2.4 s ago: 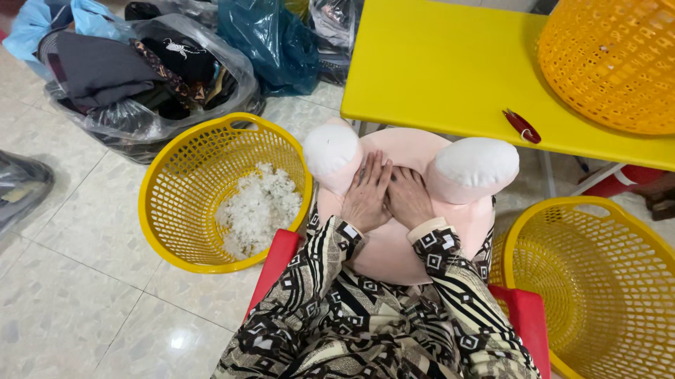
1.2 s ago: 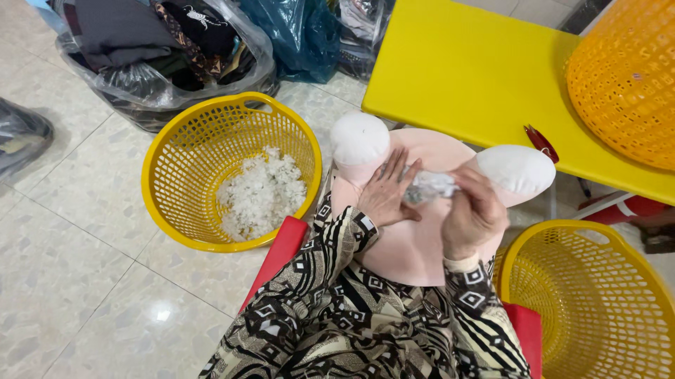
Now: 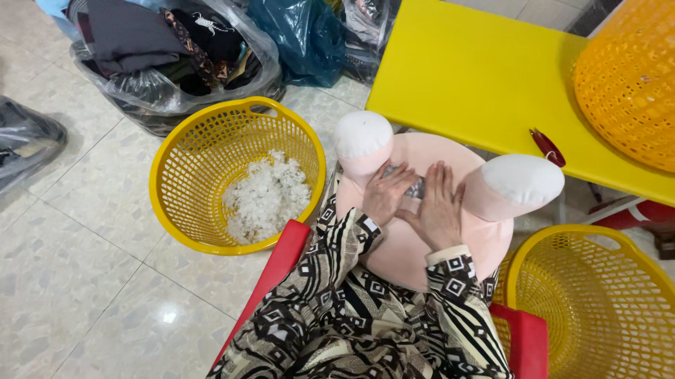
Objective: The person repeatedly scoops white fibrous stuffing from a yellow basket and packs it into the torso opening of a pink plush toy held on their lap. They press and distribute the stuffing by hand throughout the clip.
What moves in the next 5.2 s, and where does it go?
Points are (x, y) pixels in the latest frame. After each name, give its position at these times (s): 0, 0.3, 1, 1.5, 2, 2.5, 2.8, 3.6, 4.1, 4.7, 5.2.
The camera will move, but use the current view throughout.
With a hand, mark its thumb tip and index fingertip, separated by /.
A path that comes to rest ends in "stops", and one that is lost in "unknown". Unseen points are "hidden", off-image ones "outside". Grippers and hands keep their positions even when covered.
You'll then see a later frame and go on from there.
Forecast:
tuft of white stuffing: hidden (404, 189) (265, 167) hidden hidden hidden hidden hidden hidden hidden hidden
left hand: (408, 187)/(414, 177) (391, 195)/(403, 189) (255, 165)/(257, 157) (399, 204)/(407, 188) (419, 219)/(412, 153) (416, 223)/(407, 158) (419, 221)/(409, 159) (420, 211)/(399, 155) (421, 217)/(401, 158) (419, 217)/(403, 159) (408, 209)/(416, 162)
right hand: (397, 213)/(436, 167) (392, 214)/(425, 167) (394, 214)/(419, 170) (400, 211)/(422, 179) (439, 189)/(448, 169) (427, 206)/(424, 191) (455, 205)/(459, 196) (405, 185)/(406, 162) (435, 212)/(431, 204) (356, 201)/(334, 187) (413, 223)/(414, 209)

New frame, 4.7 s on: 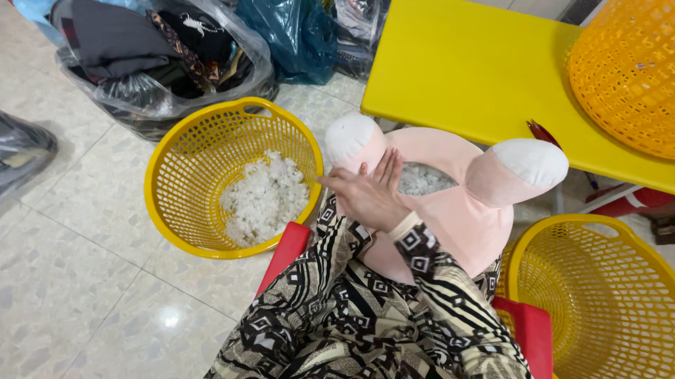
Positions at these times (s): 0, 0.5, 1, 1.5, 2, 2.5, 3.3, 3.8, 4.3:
pink plush toy: (426, 200) (431, 203) (434, 201) (435, 203) (437, 204) (440, 204) (439, 201) stops
left hand: (418, 210)/(401, 153) (407, 203)/(414, 155) (434, 193)/(442, 185) (411, 189)/(418, 183) (444, 193)/(440, 185) (437, 196)/(435, 194) (348, 175)/(351, 169) (430, 194)/(443, 188) (402, 193)/(415, 184)
right hand: (354, 197)/(331, 184) (412, 217)/(414, 203) (406, 223)/(414, 223) (408, 223)/(416, 227) (412, 227)/(418, 220) (421, 221)/(449, 202) (434, 226)/(455, 218) (426, 228)/(472, 208) (409, 200)/(454, 154)

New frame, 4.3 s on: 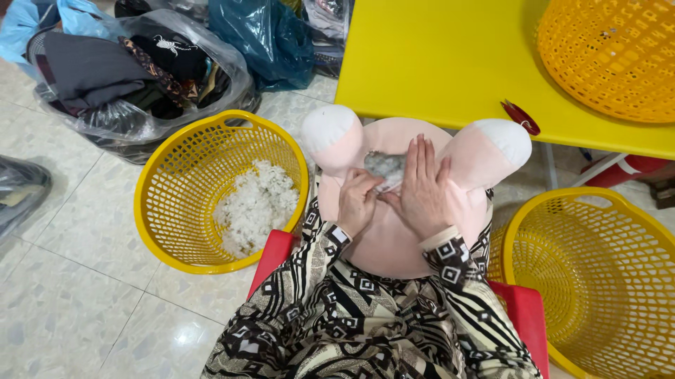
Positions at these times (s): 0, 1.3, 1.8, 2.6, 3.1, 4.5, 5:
left hand: (371, 191)/(382, 180) (400, 200)/(374, 150) (403, 211)/(365, 161) (399, 210)/(367, 161) (398, 206)/(367, 158) (401, 188)/(375, 163) (412, 217)/(386, 178)
right hand: (380, 197)/(415, 146) (401, 189)/(410, 158) (389, 173)/(392, 172) (254, 193)/(247, 165) (388, 178)/(396, 180) (310, 167)/(305, 157) (397, 193)/(400, 190)

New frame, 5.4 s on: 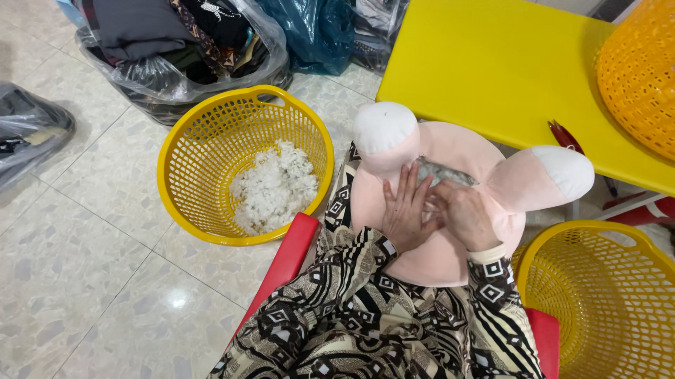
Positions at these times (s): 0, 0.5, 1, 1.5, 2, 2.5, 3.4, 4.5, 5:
left hand: (446, 220)/(426, 175) (440, 201)/(428, 176) (443, 214)/(410, 170) (448, 222)/(435, 181) (449, 205)/(442, 174) (457, 219)/(435, 174) (454, 223)/(427, 174) (463, 188)/(465, 181) (445, 191)/(452, 187)
right hand: (432, 199)/(429, 194) (357, 183)/(345, 171) (454, 180)/(449, 177) (462, 191)/(459, 185) (443, 192)/(440, 186) (381, 177)/(370, 157) (474, 176)/(473, 172) (438, 227)/(463, 219) (439, 225)/(476, 217)

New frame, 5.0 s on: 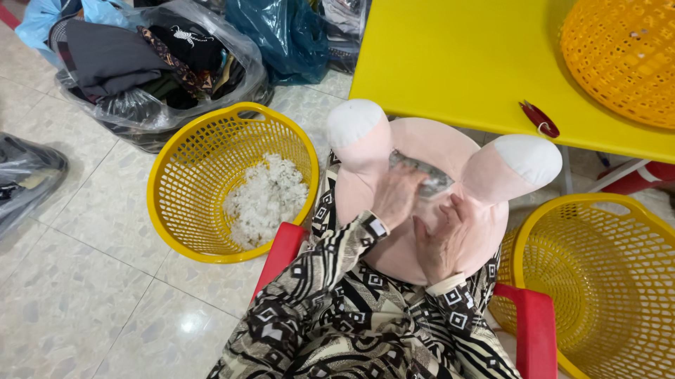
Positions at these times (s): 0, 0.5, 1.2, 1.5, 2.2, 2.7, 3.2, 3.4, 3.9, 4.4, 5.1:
tuft of white stuffing: hidden hidden hidden hidden hidden hidden (400, 163) (411, 172) (460, 182) (332, 186) hidden
left hand: (418, 184)/(424, 179) (327, 158)/(330, 148) (417, 210)/(385, 168) (419, 215)/(385, 170) (418, 217)/(394, 174) (414, 214)/(383, 172) (416, 216)/(379, 173) (416, 216)/(384, 172) (416, 217)/(389, 173) (415, 213)/(393, 174) (407, 209)/(398, 178)
right hand: (415, 218)/(446, 206) (422, 220)/(446, 199) (419, 185)/(421, 171) (405, 170)/(404, 166) (266, 195)/(255, 160) (398, 158)/(396, 151) (406, 172)/(403, 166) (424, 184)/(423, 178) (481, 187)/(478, 178) (346, 182)/(335, 176) (428, 197)/(457, 175)

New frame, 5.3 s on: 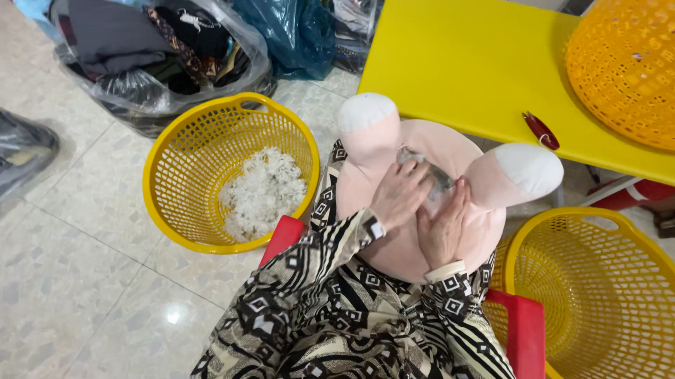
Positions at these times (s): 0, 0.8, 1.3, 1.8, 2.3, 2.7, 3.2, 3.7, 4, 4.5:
tuft of white stuffing: hidden (407, 173) (305, 148) hidden hidden hidden hidden hidden hidden hidden
tuft of white stuffing: hidden hidden hidden hidden (423, 183) (263, 159) hidden hidden hidden hidden
left hand: (421, 189)/(423, 177) (407, 170)/(410, 163) (296, 143)/(300, 130) (404, 186)/(407, 179) (417, 176)/(421, 175) (260, 158)/(259, 153) (392, 181)/(390, 153) (409, 207)/(373, 159) (412, 209)/(370, 159) (399, 208)/(370, 165)
right hand: (419, 205)/(464, 180) (416, 208)/(465, 181) (419, 208)/(465, 181) (415, 210)/(469, 188) (415, 210)/(469, 187) (419, 211)/(472, 186) (410, 207)/(415, 190) (392, 170)/(391, 163) (426, 182)/(425, 180) (401, 171)/(402, 158)

